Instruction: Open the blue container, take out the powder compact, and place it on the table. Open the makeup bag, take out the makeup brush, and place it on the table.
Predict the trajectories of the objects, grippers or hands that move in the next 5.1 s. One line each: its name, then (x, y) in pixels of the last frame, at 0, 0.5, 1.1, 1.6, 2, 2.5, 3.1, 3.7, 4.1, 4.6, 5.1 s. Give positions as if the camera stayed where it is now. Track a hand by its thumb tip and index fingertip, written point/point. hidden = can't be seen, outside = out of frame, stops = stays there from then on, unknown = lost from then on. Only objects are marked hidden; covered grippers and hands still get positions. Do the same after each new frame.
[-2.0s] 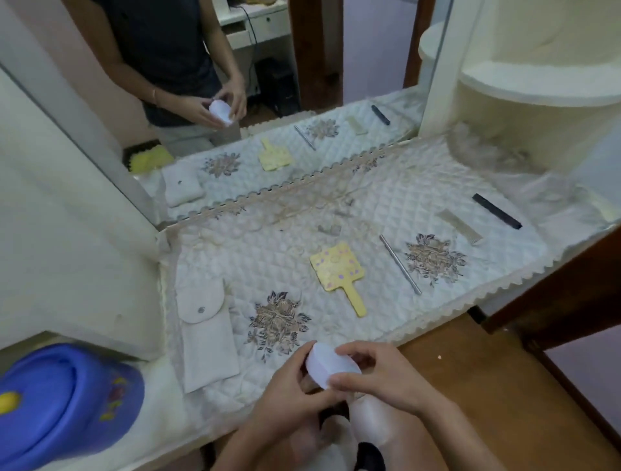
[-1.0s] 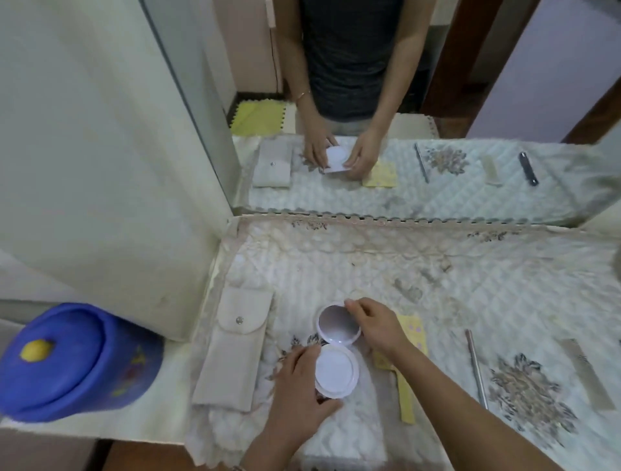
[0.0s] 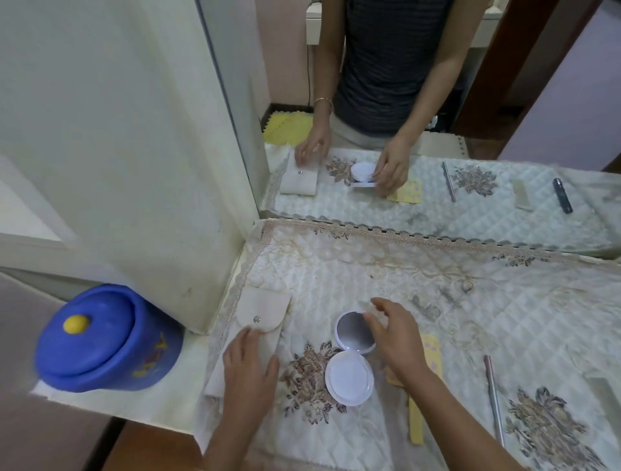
white makeup pouch: (255, 327) (259, 335) (267, 358) (282, 360) (281, 365) (271, 377) (241, 391) (197, 383) (230, 371) (256, 394) (259, 398)
bunch of makeup brushes: hidden hidden (282, 311) (296, 327) (288, 332) (285, 351) (269, 344) (289, 358) (275, 325) stops
left hand: (277, 352)/(259, 331) (270, 334)/(234, 299) (280, 363)/(267, 328) (299, 374)/(284, 334) (295, 375)/(283, 339) (287, 391)/(279, 352) (254, 413)/(251, 367) (210, 383)/(196, 362) (245, 387)/(239, 355) (267, 355)/(270, 346) (265, 356)/(269, 346)
right hand: (369, 312)/(372, 296) (284, 318)/(268, 292) (306, 263)/(317, 286) (296, 302)/(292, 299) (291, 327)/(284, 320) (284, 350)/(290, 351) (293, 305)/(288, 307) (307, 305)/(317, 313) (265, 273)/(268, 247) (263, 343)/(258, 330) (268, 352)/(265, 353)

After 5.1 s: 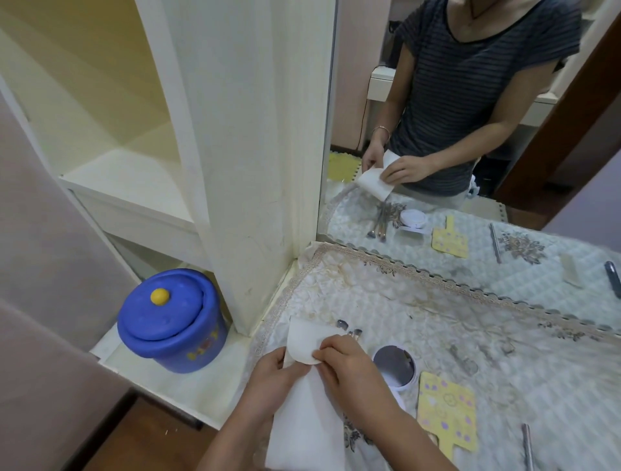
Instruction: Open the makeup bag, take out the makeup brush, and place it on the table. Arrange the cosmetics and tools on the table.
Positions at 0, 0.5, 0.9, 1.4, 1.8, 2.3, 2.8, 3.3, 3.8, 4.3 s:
white makeup pouch: (309, 400) (314, 387) (305, 390) (296, 369) (301, 352) (303, 360) stops
thin silver makeup pencil: (528, 448) (528, 448) (528, 448) (528, 448) (528, 448) (528, 448) outside outside outside outside
small silver pencil cap: hidden hidden hidden hidden hidden hidden hidden (609, 456) (553, 458) (530, 467)
left hand: (315, 364)/(316, 356) (317, 345)/(314, 341) (299, 352)/(304, 347) (297, 340)/(293, 326) (302, 349)/(292, 333) (518, 465)/(518, 460) outside outside (519, 446)/(523, 450) (509, 446)/(510, 443)
right hand: (317, 361)/(312, 363) (311, 353)/(319, 340) (300, 355)/(300, 352) (333, 362)/(332, 351) (448, 466)/(445, 457) outside outside outside/(615, 459) (557, 451)/(564, 464) outside

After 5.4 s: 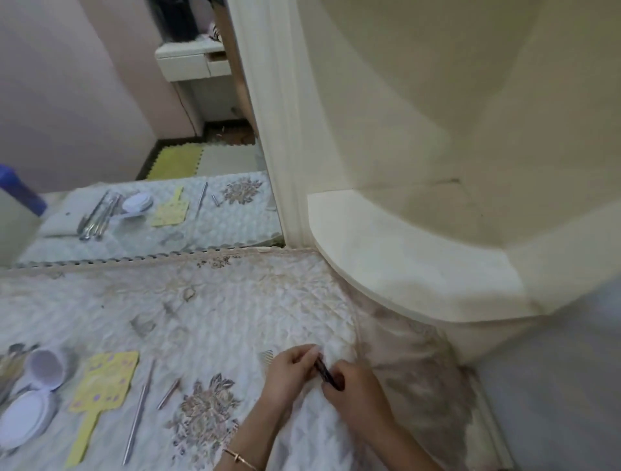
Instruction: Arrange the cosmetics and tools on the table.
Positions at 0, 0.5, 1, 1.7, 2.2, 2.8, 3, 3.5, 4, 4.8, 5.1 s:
thin silver makeup pencil: (138, 415) (138, 415) (138, 415) (138, 415) (138, 415) (129, 383) (126, 372) (109, 377) (101, 405) stops
small silver pencil cap: (168, 394) (168, 394) (168, 394) (168, 394) (168, 394) (165, 393) (155, 396) (139, 392) stops
pale comb: (266, 360) (266, 360) (266, 360) (268, 377) (228, 389) (166, 402) (149, 408) (109, 406) stops
black makeup pencil: (328, 375) (358, 380) (324, 393) (319, 389) (310, 371) (300, 393) (300, 393) (300, 393) (316, 382) (291, 371) (315, 391)
small black pencil cap: (318, 363) (287, 324) (290, 394) (295, 378) (295, 378) (295, 378) (295, 378) (295, 378) (295, 378) (287, 364) (291, 360)
left hand: (317, 350)/(325, 352) (281, 306)/(283, 308) (292, 370)/(287, 370) (279, 389)/(256, 369) (228, 397)/(224, 386) (171, 387)/(165, 381) (165, 385)/(156, 396) (149, 390)/(149, 393) (259, 394)/(268, 381) (288, 375)/(284, 365) (290, 361)/(289, 356)
right hand: (322, 382)/(333, 392) (349, 374)/(346, 375) (315, 384)/(317, 381) (314, 392)/(316, 375) (300, 376)/(304, 353) (185, 398)/(207, 376) (193, 403)/(199, 387) (165, 408)/(161, 393) (317, 404)/(327, 389) (294, 383)/(287, 380) (314, 401)/(315, 398)

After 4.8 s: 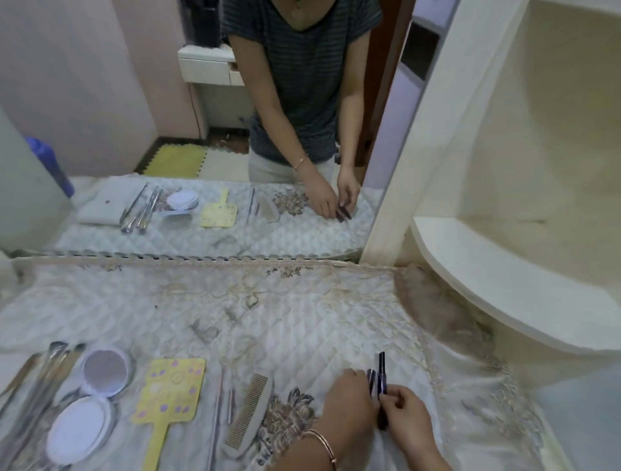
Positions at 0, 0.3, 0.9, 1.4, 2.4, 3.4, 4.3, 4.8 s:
yellow hand mirror: (169, 395) (169, 395) (169, 395) (169, 395) (169, 395) (169, 395) (176, 389) (186, 391)
thin silver makeup pencil: (216, 422) (216, 422) (216, 422) (216, 422) (216, 422) (216, 399) (213, 430) (213, 430)
pale comb: (248, 414) (248, 414) (248, 414) (252, 400) (250, 381) (250, 401) (243, 393) (233, 397)
black makeup pencil: (382, 388) (412, 409) (303, 419) (300, 414) (296, 400) (295, 403) (273, 395) (273, 395)
small black pencil cap: (371, 381) (374, 377) (266, 417) (272, 402) stops
left hand: (373, 393)/(360, 382) (371, 379)/(364, 373) (274, 417)/(264, 412) (238, 458)/(265, 408) (269, 411)/(271, 401) (214, 435)/(219, 414) (155, 450)/(167, 424) (168, 454)/(174, 416)
right hand: (379, 401)/(375, 398) (404, 420)/(408, 417) (299, 425)/(306, 411) (294, 435)/(292, 400) (285, 428)/(286, 386) (289, 458)/(292, 410) (219, 442)/(231, 425) (211, 439)/(224, 417)

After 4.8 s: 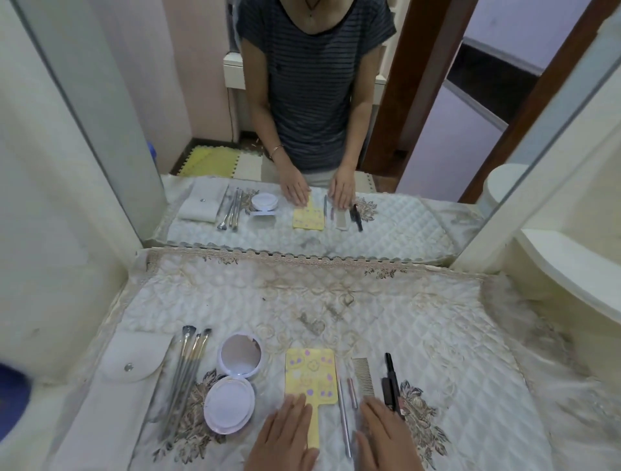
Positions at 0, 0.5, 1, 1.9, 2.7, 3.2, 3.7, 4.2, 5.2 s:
white round powder compact: (232, 390) (247, 392) (263, 388) (256, 377) stops
white makeup pouch: (117, 396) (117, 396) (117, 396) (108, 388) (137, 384) (150, 348) (136, 358) stops
bunch of makeup brushes: (184, 379) (184, 379) (184, 379) (193, 357) (211, 366) (222, 363) (218, 379) stops
left hand: (311, 432)/(305, 398) (260, 409)/(232, 382) (272, 409)/(245, 383) (122, 397)/(131, 373) (177, 400)/(173, 378) (210, 397)/(219, 373) (211, 403)/(219, 378) (213, 421)/(223, 382) (187, 420)/(190, 376)
right hand: (359, 419)/(354, 402) (360, 409)/(355, 405) (366, 410)/(349, 407) (174, 387)/(189, 382) (217, 404)/(210, 360) (223, 395)/(229, 375) (223, 393)/(226, 359) (227, 400)/(234, 382) (221, 410)/(223, 393)

